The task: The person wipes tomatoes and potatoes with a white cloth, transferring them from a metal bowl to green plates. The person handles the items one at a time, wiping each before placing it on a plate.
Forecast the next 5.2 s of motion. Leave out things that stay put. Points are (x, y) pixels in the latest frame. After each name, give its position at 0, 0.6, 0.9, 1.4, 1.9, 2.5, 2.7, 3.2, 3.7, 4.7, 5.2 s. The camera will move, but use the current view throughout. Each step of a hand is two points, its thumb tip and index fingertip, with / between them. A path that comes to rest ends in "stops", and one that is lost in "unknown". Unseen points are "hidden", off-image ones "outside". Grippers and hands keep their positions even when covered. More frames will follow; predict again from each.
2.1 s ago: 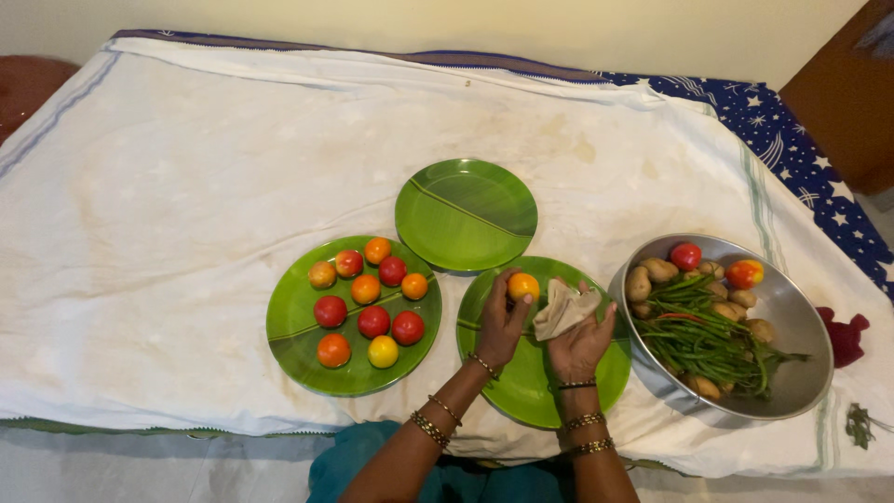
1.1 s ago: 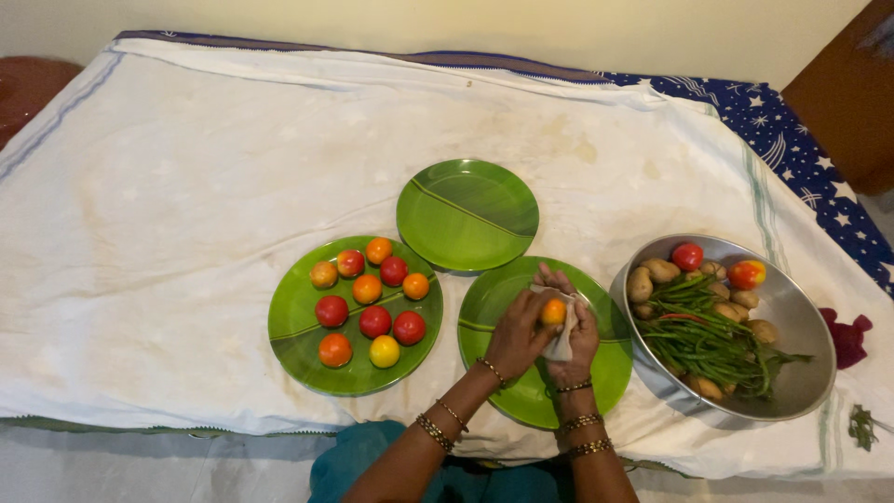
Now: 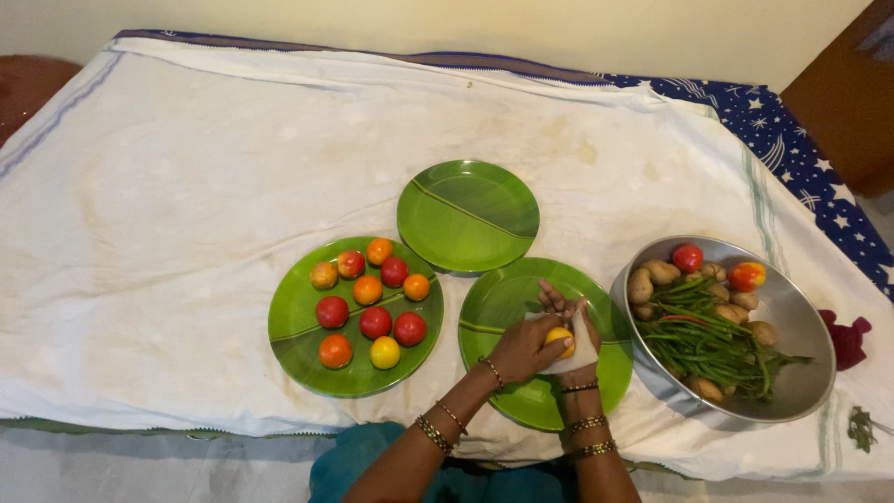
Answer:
yellow-orange tomato: (559, 341) (555, 344) (550, 333) (552, 341) (560, 336) (563, 330) (568, 327) (562, 325) (562, 331) (524, 293) (520, 291)
small white wiping cloth: (576, 349) (573, 350) (568, 347) (570, 351) (578, 344) (575, 346) (572, 346) (573, 344) (578, 340) (558, 297) (561, 290)
left hand: (569, 342)/(566, 320) (553, 331)/(551, 325) (557, 326)/(552, 316) (553, 320)/(554, 319) (567, 334)/(555, 309) (560, 349)/(571, 320) (561, 342)/(569, 335) (568, 346)/(558, 308) (571, 351)/(563, 314) (540, 300)/(524, 287) (537, 299)/(509, 276)
right hand: (585, 298)/(567, 315) (577, 296)/(559, 312) (572, 300)/(550, 312) (571, 299)/(553, 312) (586, 297)/(565, 306) (595, 299)/(573, 303) (594, 300)/(563, 287) (589, 302)/(576, 291) (590, 309)/(587, 297) (609, 297)/(568, 281) (575, 298)/(564, 287)

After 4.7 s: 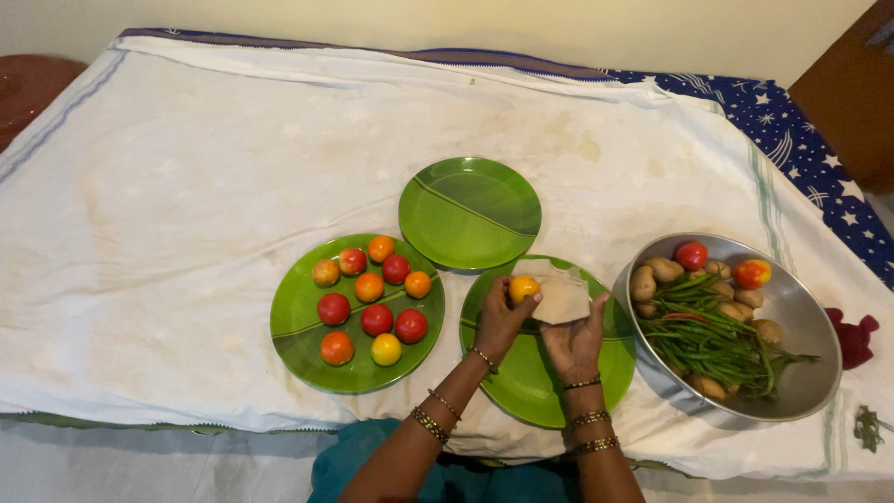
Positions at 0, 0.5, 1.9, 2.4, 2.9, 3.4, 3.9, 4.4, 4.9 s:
yellow-orange tomato: (524, 289) (519, 288) (509, 275) (530, 291) (553, 307) (546, 296) (540, 292) (545, 297) (549, 301)
small white wiping cloth: (557, 293) (561, 286) (522, 292) (550, 301) (565, 306) (553, 306) (548, 302) (559, 309) (563, 306)
left hand: (539, 296)/(523, 284) (536, 295)/(508, 272) (518, 297)/(513, 262) (532, 321)/(547, 280) (552, 329)/(554, 289) (535, 315)/(546, 279) (528, 309)/(537, 276) (542, 318)/(539, 283) (544, 322)/(546, 286)
right hand: (609, 293)/(568, 277) (575, 294)/(564, 283) (565, 304)/(529, 278) (556, 293)/(554, 281) (583, 295)/(561, 295) (557, 293)/(547, 287) (543, 293)/(539, 284) (573, 290)/(550, 288) (578, 294)/(555, 295)

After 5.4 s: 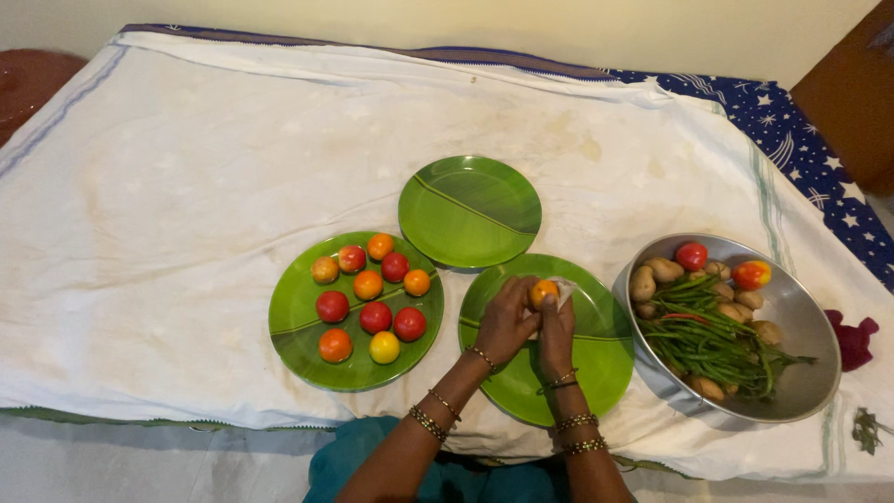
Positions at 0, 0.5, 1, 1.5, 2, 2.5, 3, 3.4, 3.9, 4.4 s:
yellow-orange tomato: (543, 293) (542, 298) (536, 292) (543, 298) (532, 289) (521, 290) (533, 289) (533, 290) (541, 291) (542, 291)
small white wiping cloth: (562, 295) (562, 298) (548, 299) (551, 302) (546, 294) (534, 298) (543, 294) (544, 295) (551, 300) (552, 300)
right hand: (554, 295)/(541, 285) (573, 294)/(548, 288) (568, 291)/(550, 274) (564, 291)/(545, 278) (547, 292)/(538, 272) (553, 292)/(530, 277) (547, 293)/(542, 271) (553, 293)/(537, 275) (565, 293)/(545, 280) (567, 295)/(547, 287)

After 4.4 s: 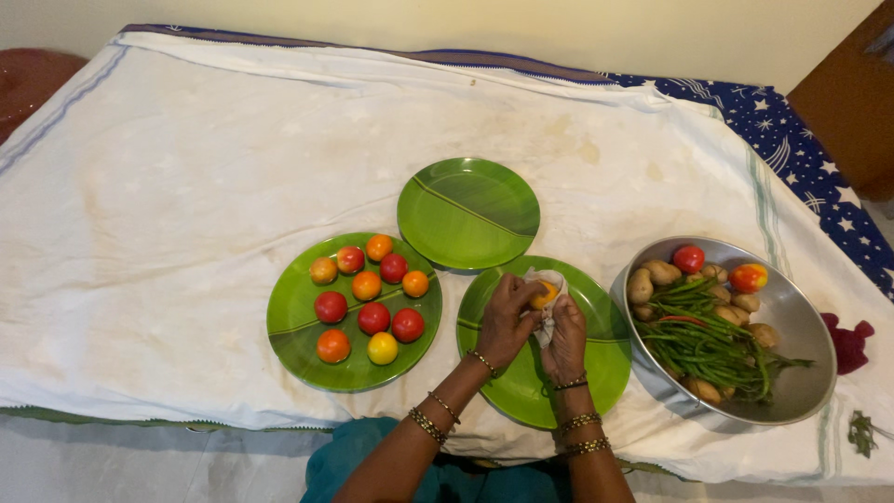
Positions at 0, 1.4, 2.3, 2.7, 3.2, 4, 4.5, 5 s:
yellow-orange tomato: (542, 293) (542, 297) (546, 307) (536, 299) (492, 352) (293, 321) (302, 312) (305, 323)
small white wiping cloth: (552, 303) (549, 308) (548, 326) (543, 306) (533, 347) (564, 493) (561, 500) (569, 502)
left hand: (539, 315)/(541, 289) (548, 314)/(545, 287) (543, 325)/(546, 285) (526, 323)/(530, 283) (495, 381)/(480, 342) (288, 342)/(275, 317) (297, 332)/(285, 309) (297, 345)/(288, 318)
right hand: (566, 297)/(547, 290) (562, 295)/(542, 284) (569, 288)/(552, 294) (536, 296)/(532, 293) (527, 353)/(534, 342) (529, 474)/(538, 465) (543, 493)/(547, 479) (556, 486)/(560, 499)

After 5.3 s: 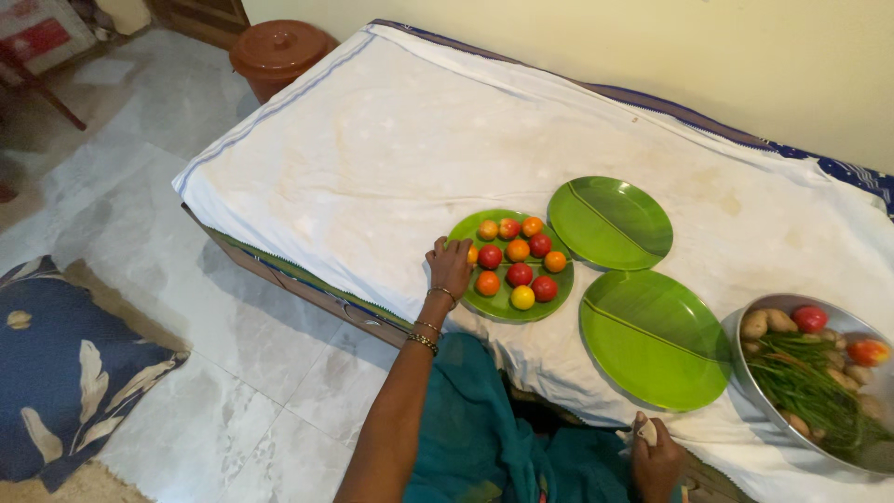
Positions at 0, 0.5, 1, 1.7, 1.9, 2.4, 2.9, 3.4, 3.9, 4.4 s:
small white wiping cloth: (645, 432) (642, 432) (628, 434) (633, 455) (637, 461) (689, 438) (817, 305) (805, 301) (689, 309) (673, 285)
red tomato: (809, 319) (809, 319) (809, 319) (809, 319) (809, 319) (809, 319) (809, 319) (749, 311) (695, 304) (646, 298)
left hand: (473, 266)/(471, 242) (465, 275)/(453, 244) (490, 370)/(470, 313) (476, 460)/(477, 421) (502, 479)/(505, 442) (574, 410)/(573, 383) (673, 310)/(672, 288) (666, 326)/(664, 324) (673, 287)/(681, 288) (654, 293)/(653, 283)
right hand: (639, 417)/(640, 430) (634, 418)/(635, 431) (621, 422)/(623, 435) (625, 443)/(630, 455) (631, 459)/(634, 459) (685, 427)/(683, 439) (811, 313)/(830, 301) (784, 300)/(796, 327) (681, 293)/(671, 306) (673, 279)/(681, 276)

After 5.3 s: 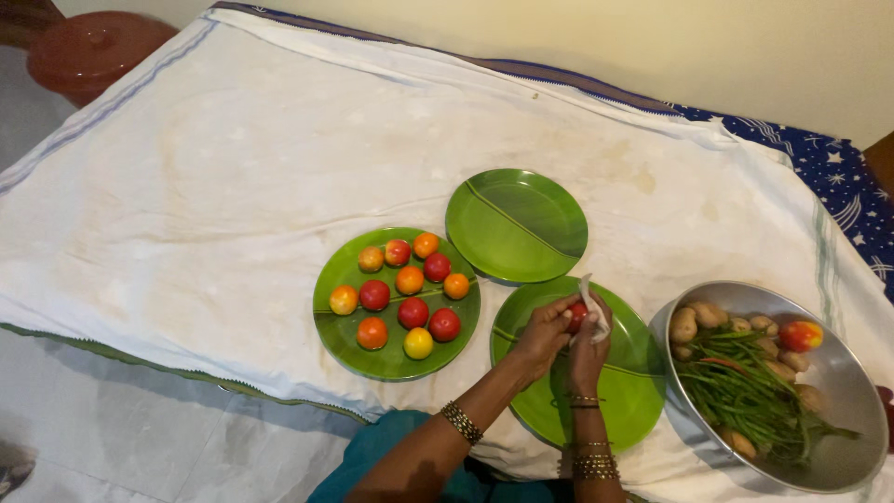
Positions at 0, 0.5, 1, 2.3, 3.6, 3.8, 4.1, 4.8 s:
left hand: (570, 311)/(584, 299) (551, 295)/(559, 296) (562, 290)/(579, 311) (564, 300)/(579, 325) (575, 303)/(590, 294) (567, 300)/(578, 288) (590, 317)/(595, 297) (591, 323)/(589, 298)
right hand: (595, 311)/(593, 293) (601, 317)/(584, 299) (579, 327)/(577, 301) (608, 328)/(588, 310) (597, 317)/(594, 299) (574, 319)/(588, 292) (608, 319)/(606, 299) (616, 319)/(604, 303)

